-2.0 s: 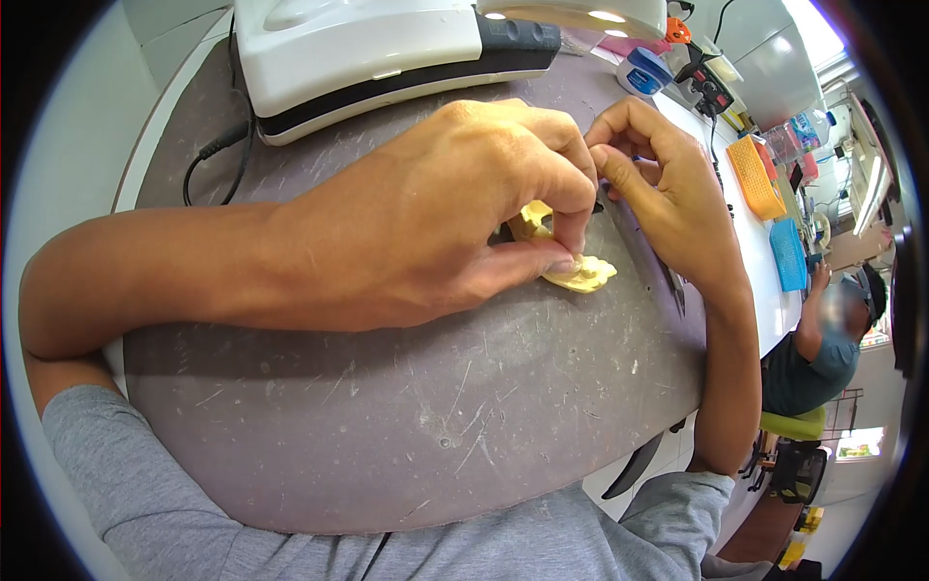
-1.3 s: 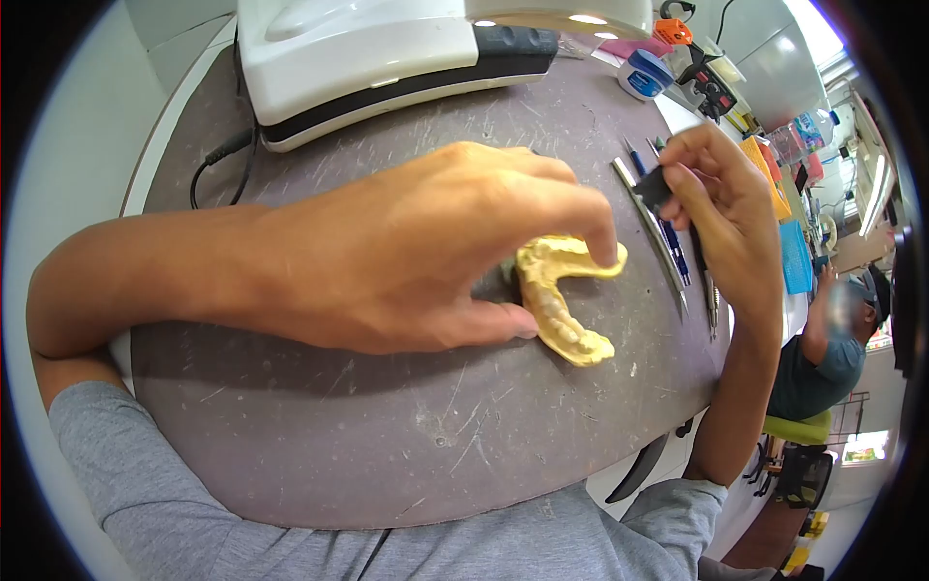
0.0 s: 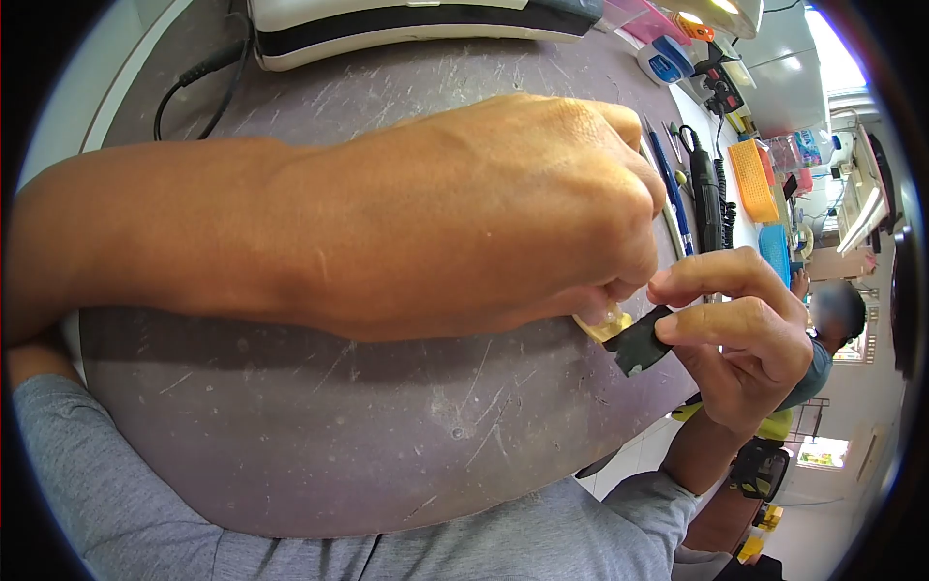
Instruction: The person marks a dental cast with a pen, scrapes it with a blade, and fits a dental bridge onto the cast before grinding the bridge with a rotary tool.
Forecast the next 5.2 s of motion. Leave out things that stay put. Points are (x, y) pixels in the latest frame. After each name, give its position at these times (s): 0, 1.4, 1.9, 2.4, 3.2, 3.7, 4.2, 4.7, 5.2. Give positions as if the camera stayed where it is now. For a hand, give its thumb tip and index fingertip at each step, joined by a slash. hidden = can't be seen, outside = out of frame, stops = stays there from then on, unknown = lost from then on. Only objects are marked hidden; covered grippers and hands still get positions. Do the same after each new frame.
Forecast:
yellow dental cast: (604, 317) (601, 318) (596, 319) (600, 326) (591, 330) (591, 306) (591, 283) (596, 302) (593, 330)
small black articulating paper: (639, 343) (639, 335) (637, 324) (635, 326) (637, 334) (643, 327) (634, 324) (632, 326) (627, 333)
left hand: (578, 313)/(598, 290) (577, 302)/(595, 278) (572, 296)/(591, 268) (567, 302)/(586, 272) (580, 306)/(582, 273) (573, 312)/(598, 274) (595, 277)/(601, 254) (592, 280)/(603, 259) (581, 300)/(588, 278)
right hand: (659, 330)/(669, 318) (658, 316)/(669, 302) (651, 307)/(661, 294) (642, 308)/(649, 291) (639, 310)/(644, 289) (640, 331)/(683, 252) (617, 355)/(654, 290) (633, 328)/(656, 288) (629, 324)/(642, 299)

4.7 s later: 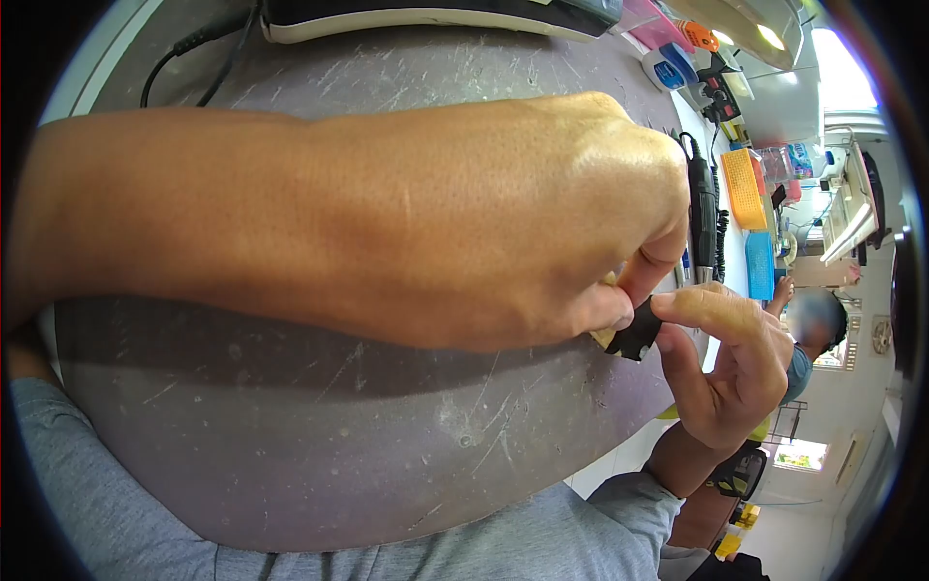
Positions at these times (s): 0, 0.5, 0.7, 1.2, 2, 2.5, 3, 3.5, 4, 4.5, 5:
yellow dental cast: (607, 308) (603, 335) (604, 341) (607, 343) (612, 348) (634, 348) (605, 300) (599, 302) (600, 285) (619, 285) (622, 286)
small black articulating paper: (637, 331) (631, 338) (630, 342) (632, 344) (642, 342) (700, 280) (710, 307) (675, 282) (681, 269) (683, 296) (689, 300)
left hand: (605, 286)/(615, 265) (593, 306)/(600, 283) (606, 320)/(610, 298) (605, 298)/(596, 266) (606, 336)/(622, 290) (575, 324)/(666, 247) (609, 257)/(661, 217) (615, 257)/(602, 238) (659, 204)/(652, 189) (626, 222)/(626, 197) (603, 216)/(606, 195)
right hand: (639, 334)/(666, 296) (635, 330)/(650, 306) (632, 329)/(652, 305) (637, 319)/(653, 307) (654, 315)/(662, 312) (682, 275)/(683, 266) (711, 306)/(719, 290) (682, 281)/(695, 264) (678, 272)/(691, 253) (678, 291)/(687, 279) (682, 302)/(694, 284)

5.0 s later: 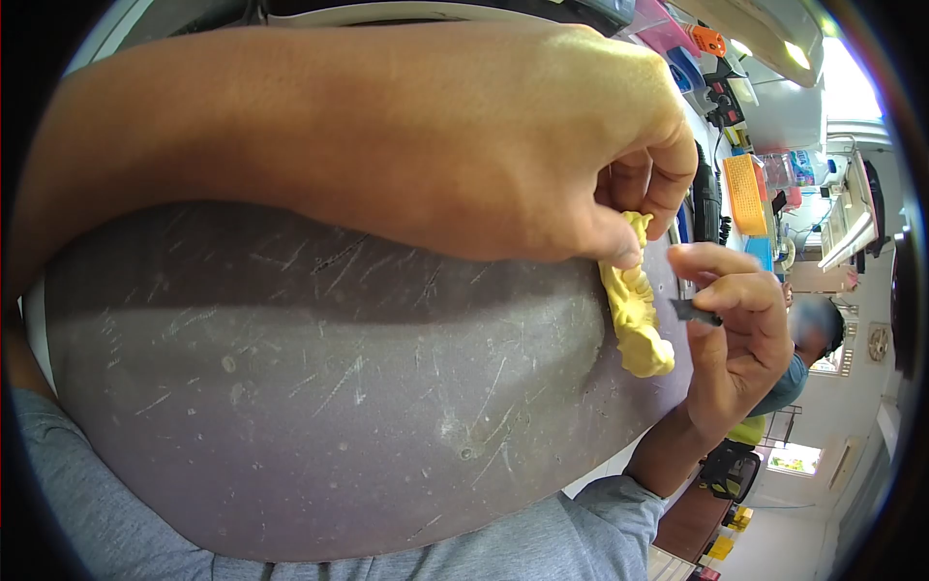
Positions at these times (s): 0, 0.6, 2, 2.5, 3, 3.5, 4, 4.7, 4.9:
yellow dental cast: (631, 299) (619, 323) (614, 326) (616, 325) (616, 321) (614, 323) stops
small black articulating paper: (694, 311) (687, 309) (665, 299) (664, 297) (670, 283) (664, 298) (661, 299) (661, 306) (669, 299)
left hand: (615, 227)/(618, 204) (619, 277)/(618, 250) (621, 279)/(604, 251) (622, 276)/(608, 253) (622, 266)/(607, 246) (614, 268)/(605, 244) (624, 256)/(611, 236) (624, 272)/(628, 255) (625, 276)/(623, 256)
right hand: (687, 313)/(700, 295) (695, 298)/(709, 289) (672, 295)/(685, 282) (668, 295)/(680, 278) (674, 293)/(718, 242) (643, 315)/(675, 265) (644, 319)/(672, 276) stops

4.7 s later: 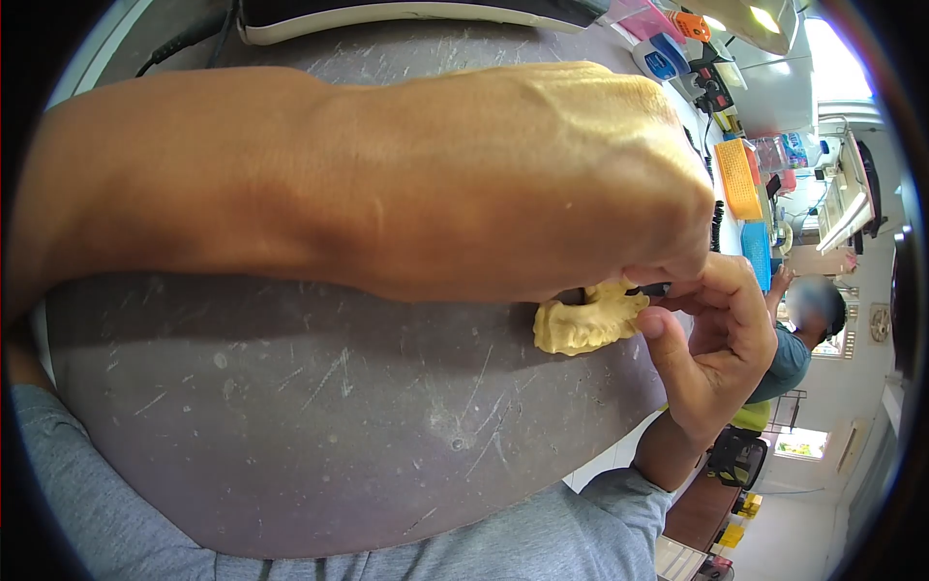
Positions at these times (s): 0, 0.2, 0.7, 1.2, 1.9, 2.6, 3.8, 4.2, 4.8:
left hand: (610, 256)/(613, 239) (611, 260)/(609, 240) (605, 252)/(597, 231) (596, 253)/(593, 227) (602, 258)/(601, 227) (599, 257)/(596, 233) (605, 250)/(601, 222) (582, 242)/(596, 210) (603, 252)/(602, 219)
right hand: (636, 308)/(665, 261) (640, 303)/(669, 260) (649, 295)/(660, 263) (652, 285)/(655, 260) (653, 280)/(654, 272) (645, 297)/(666, 252) stops

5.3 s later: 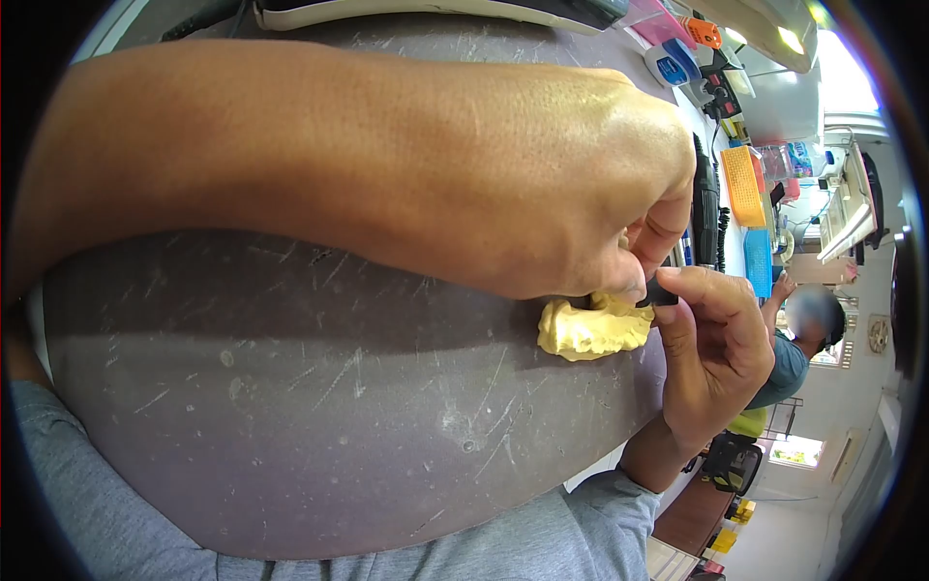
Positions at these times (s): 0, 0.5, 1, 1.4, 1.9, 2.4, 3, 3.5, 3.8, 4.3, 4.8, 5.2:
yellow dental cast: (607, 315) (607, 319) (619, 300) (626, 295) (621, 316) (622, 316) (620, 316) (621, 316) (622, 314) (618, 322) stops
small black articulating paper: (658, 292) (658, 284) (676, 259) (679, 279) (685, 274) (676, 279) (662, 271) (673, 271) (668, 276) (666, 289) (665, 277) (656, 272)
ivory dental bridge: hidden (638, 292) (630, 277) (637, 271) (640, 278) (643, 285) (648, 283) (643, 280) (640, 279) (643, 292) stops
left hand: (613, 262)/(602, 235) (609, 263)/(600, 238) (598, 250)/(617, 201) (608, 245)/(623, 198) (614, 266)/(623, 223) (616, 277)/(601, 243) (616, 269)/(603, 241) (622, 262)/(611, 236) (618, 279)/(629, 249) (602, 293)/(623, 266) (619, 273)/(613, 243) (617, 272)/(605, 234)
right hand: (662, 294)/(666, 275) (659, 291)/(666, 283) (678, 272)/(688, 258) (682, 279)/(698, 263) (685, 285)/(714, 267) (688, 293)/(702, 288) (667, 294)/(679, 282) (696, 287)/(723, 254) (627, 370)/(684, 289) (605, 353)/(659, 308) (670, 317)/(695, 266) (660, 290)/(664, 263)

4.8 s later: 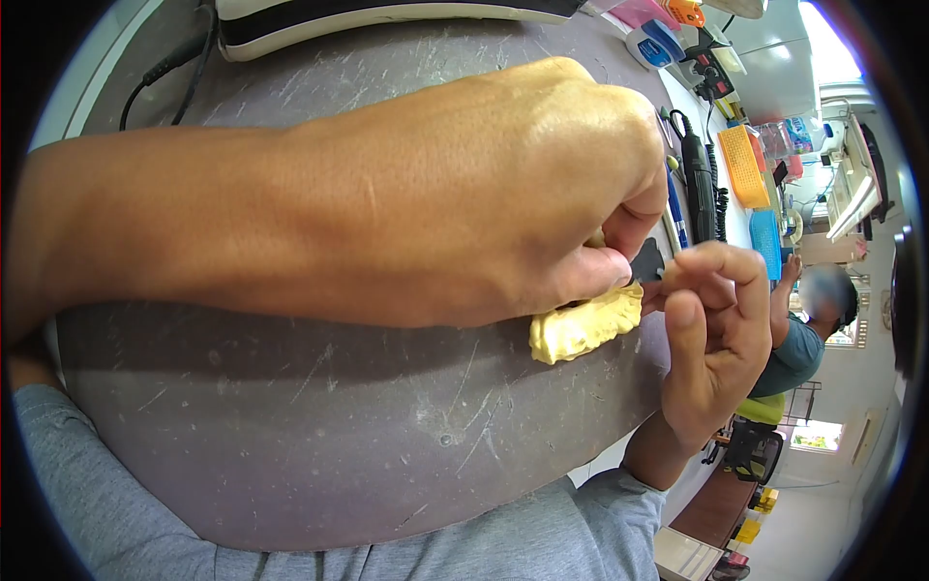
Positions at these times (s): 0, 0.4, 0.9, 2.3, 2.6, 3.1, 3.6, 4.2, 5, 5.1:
yellow dental cast: (599, 311) (597, 310) (593, 313) (607, 293) (607, 288) (603, 295) (601, 302) (613, 305) (614, 154) (625, 153)
small black articulating paper: (647, 260) (642, 257) (650, 256) hidden hidden (625, 236) stops
ivory dental bridge: (621, 276) (621, 274) (619, 278) (613, 256) (613, 255) (614, 259) (614, 261) (679, 232) (700, 262) (706, 264)
left hand: (596, 259)/(589, 229) (593, 258)/(580, 221) (590, 270)/(579, 227) (586, 247)/(591, 216) (583, 238)/(585, 201) (564, 230)/(580, 207) (564, 242)/(585, 214) (559, 242)/(581, 218) (608, 131)/(611, 60) (646, 163)/(662, 62)
right hand: (657, 302)/(683, 247) (648, 275)/(649, 246) (650, 276)/(651, 264) (613, 277)/(626, 244) (617, 270)/(629, 251) (618, 274)/(635, 257) (601, 279)/(615, 249) (673, 244)/(676, 222) (746, 251)/(707, 250) (751, 258)/(712, 254)

